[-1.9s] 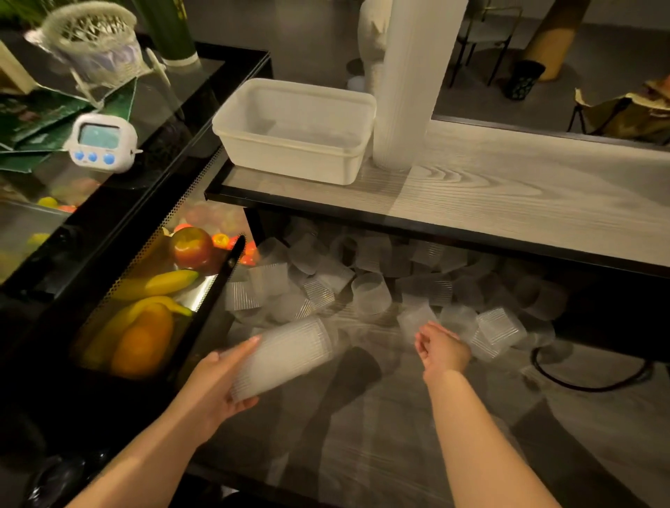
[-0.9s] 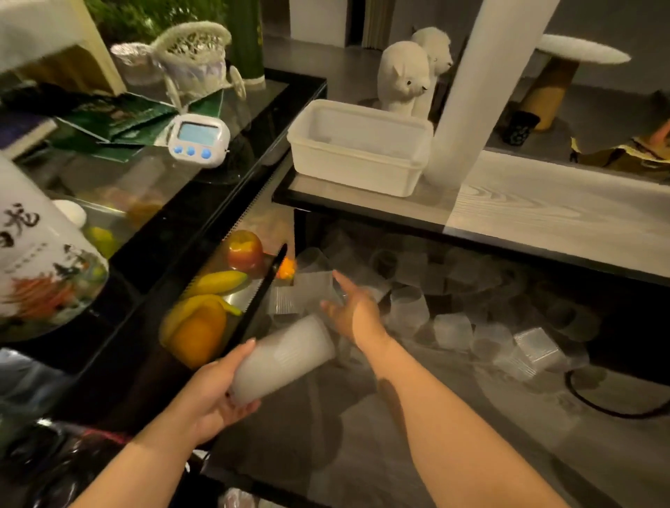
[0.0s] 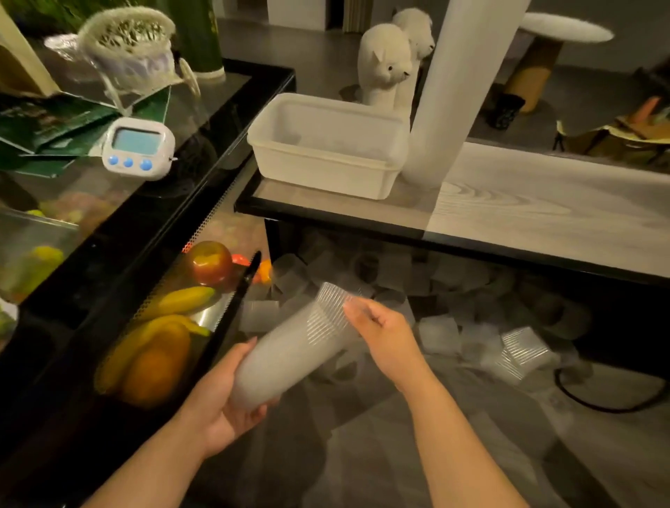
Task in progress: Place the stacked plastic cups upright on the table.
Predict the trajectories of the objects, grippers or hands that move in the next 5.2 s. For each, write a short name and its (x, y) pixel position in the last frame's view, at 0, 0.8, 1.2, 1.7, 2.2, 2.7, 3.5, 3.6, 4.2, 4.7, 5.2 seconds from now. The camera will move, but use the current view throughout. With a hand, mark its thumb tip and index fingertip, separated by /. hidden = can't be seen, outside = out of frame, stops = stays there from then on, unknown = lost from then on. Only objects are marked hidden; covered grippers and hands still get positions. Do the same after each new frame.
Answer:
stack of ribbed plastic cups: (285, 356) (280, 345) (277, 353) (278, 367) (270, 362) (273, 363) (348, 361) (340, 356) (341, 364) (402, 367) (412, 361)
clear ribbed plastic cup: hidden (388, 313) (336, 299) (334, 334) hidden hidden hidden hidden hidden hidden hidden
clear ribbed plastic cup: (439, 335) (439, 335) (439, 335) (439, 335) (439, 335) (439, 335) (439, 335) (440, 329) (422, 337) (455, 337) hidden
left hand: (259, 345)/(267, 357) (249, 337)/(258, 349) (245, 342)/(252, 348) (242, 351)/(250, 347) (235, 348)/(238, 358) (241, 348)/(243, 353) (323, 339)/(317, 347) (314, 336)/(311, 347) (315, 345)/(306, 355) (375, 348)/(362, 359) (386, 343)/(375, 352)
right hand: (345, 306)/(335, 300) (383, 283)/(393, 290) (351, 302)/(358, 270) (347, 335)/(344, 305) (389, 314)/(412, 289) (393, 307)/(412, 294) (408, 300)/(390, 297) (436, 316)/(440, 306) (454, 332)/(451, 315) (489, 340)/(480, 316) (549, 336)/(564, 323)

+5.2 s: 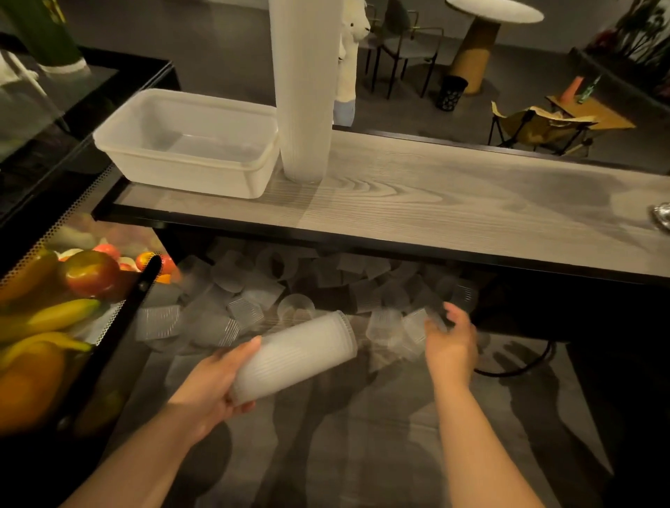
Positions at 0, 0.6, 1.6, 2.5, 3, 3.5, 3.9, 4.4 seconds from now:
stack of ribbed plastic cups: (293, 356) (292, 366) (286, 375) (302, 371) (323, 358) (303, 356) (300, 358) (321, 358)
clear ribbed plastic cup: (421, 327) (398, 348) hidden hidden hidden hidden hidden hidden
clear ribbed plastic cup: hidden hidden (394, 351) (378, 334) hidden hidden hidden hidden
clear ribbed plastic cup: hidden (462, 299) (462, 299) (462, 299) (462, 299) (460, 306) (411, 308) hidden
left hand: (262, 343)/(260, 351) (259, 354)/(258, 363) (252, 362)/(248, 373) (264, 358)/(270, 371) (285, 340)/(288, 355) (264, 346)/(269, 361) (260, 351)/(264, 362) (283, 350)/(287, 360)
right hand: (429, 317)/(444, 304) (422, 324)/(401, 319) (394, 366)/(408, 322) (383, 344)/(370, 334) (400, 325)/(375, 311) (456, 303)/(463, 311) (433, 318)/(431, 294) (396, 334)/(380, 314)

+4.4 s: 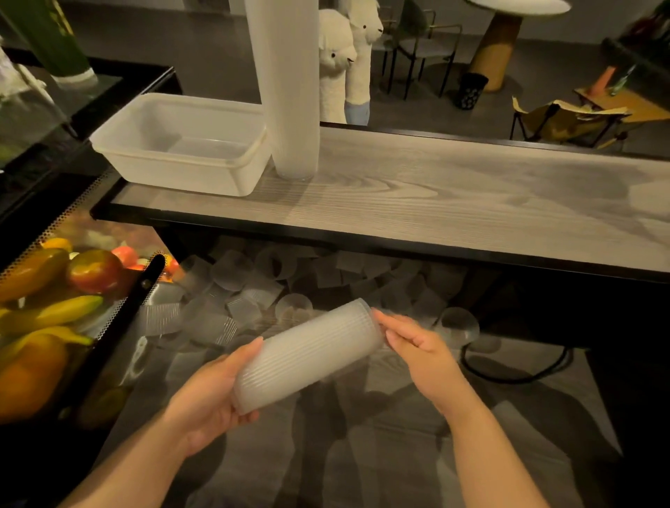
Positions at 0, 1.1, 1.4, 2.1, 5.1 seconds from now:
stack of ribbed plastic cups: (307, 356) (274, 358) (230, 368) (153, 385) hidden
clear ribbed plastic cup: (457, 327) (345, 316) hidden hidden hidden
clear ribbed plastic cup: (293, 310) (293, 310) (293, 310) (258, 312) hidden
left hand: (266, 346)/(273, 357) (231, 347)/(240, 358) (181, 361)/(191, 372) (96, 386)/(114, 399) unknown
right hand: (386, 333)/(369, 312) (367, 329)/(360, 304) (308, 355)/(294, 323) (268, 304)/(270, 283) unknown

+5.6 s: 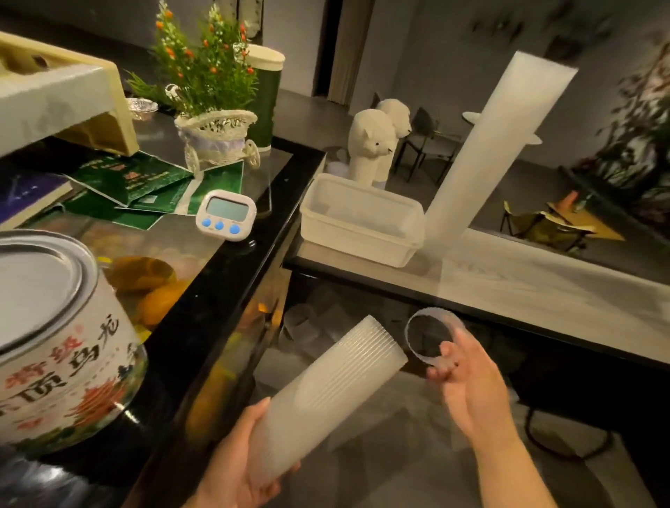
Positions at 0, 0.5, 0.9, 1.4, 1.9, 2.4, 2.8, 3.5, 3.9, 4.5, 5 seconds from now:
stack of ribbed plastic cups: hidden (330, 401) (326, 413) (315, 419) (276, 424) (282, 417) (304, 416) (317, 410) (316, 402) (297, 378) (314, 397)
clear ribbed plastic cup: (434, 336) (432, 333) (422, 351) hidden hidden hidden hidden hidden hidden hidden hidden
clear ribbed plastic cup: hidden hidden hidden hidden hidden hidden (392, 331) (381, 362) hidden hidden hidden
right hand: (456, 325)/(442, 316) (426, 326)/(406, 338) (415, 350)/(395, 356) (360, 355)/(344, 369) (297, 333)/(289, 345) (289, 374)/(288, 358) (397, 324)/(378, 321) (379, 366)/(358, 356) (343, 383)/(327, 359) (329, 337)/(331, 341) (395, 350)/(380, 348)

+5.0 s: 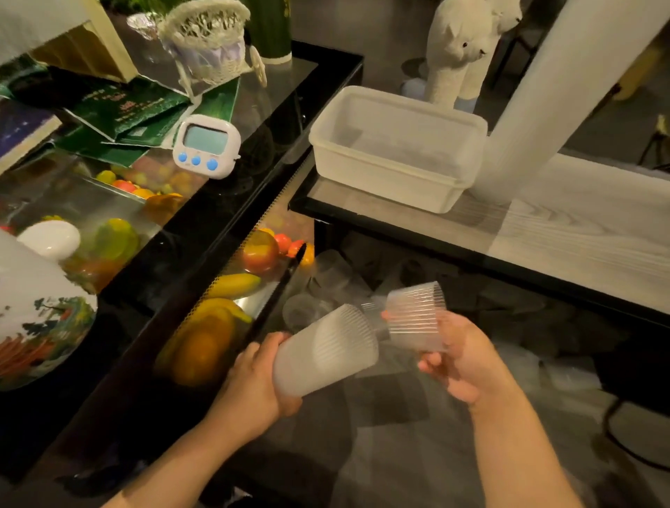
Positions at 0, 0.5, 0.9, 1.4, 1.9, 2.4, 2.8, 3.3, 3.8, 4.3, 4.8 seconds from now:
stack of ribbed plastic cups: (320, 353) (364, 385) (324, 340) (302, 347) (326, 349) (371, 358) (365, 357) (284, 332) (303, 356) (330, 357) (286, 339)
clear ribbed plastic cup: (416, 315) (407, 376) hidden hidden hidden hidden hidden hidden hidden hidden hidden
clear ribbed plastic cup: hidden hidden hidden (374, 317) (414, 330) (442, 335) hidden hidden hidden hidden hidden
clear ribbed plastic cup: hidden hidden hidden hidden hidden hidden hidden (350, 355) (422, 318) (369, 333) hidden
left hand: (303, 399)/(287, 331) (337, 427)/(338, 362) (316, 397)/(290, 330) (299, 407)/(272, 339) (316, 404)/(293, 337) (352, 418)/(335, 344) (356, 420)/(330, 348) (301, 395)/(251, 329) (288, 416)/(265, 341) (310, 419)/(293, 337) (291, 409)/(249, 340)
right hand: (414, 318)/(397, 313) (390, 382)/(377, 369) (412, 316)/(416, 303) (383, 312)/(390, 308) (428, 325)/(427, 316) (460, 361)/(459, 352) (437, 371)/(424, 350) (336, 366)/(350, 342) (413, 310)/(410, 298) (358, 331)/(354, 324) (333, 280)/(343, 269)

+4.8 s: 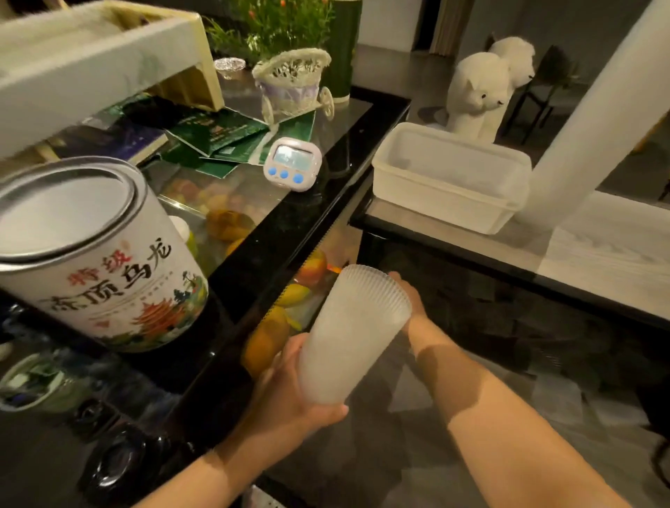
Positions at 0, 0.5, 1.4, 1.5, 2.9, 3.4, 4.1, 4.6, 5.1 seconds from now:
stack of ribbed plastic cups: (349, 337) (347, 334) (423, 370) (412, 369) (419, 360) (424, 358) (364, 309) (342, 311) (381, 330)
left hand: (352, 406)/(317, 335) (340, 402)/(311, 333) (376, 420)/(368, 348) (373, 417)/(360, 349) (398, 429)/(377, 354) (433, 428)/(403, 351) (382, 382)/(339, 309) (349, 379)/(309, 311) (379, 402)/(351, 328)
right hand: (373, 295)/(380, 286) (380, 289)/(382, 294) (464, 315)/(446, 288) (465, 305)/(434, 289) (507, 317)/(501, 320) (534, 330)/(491, 318) (375, 362)/(370, 334) (351, 351)/(350, 350) (529, 308)/(495, 302)

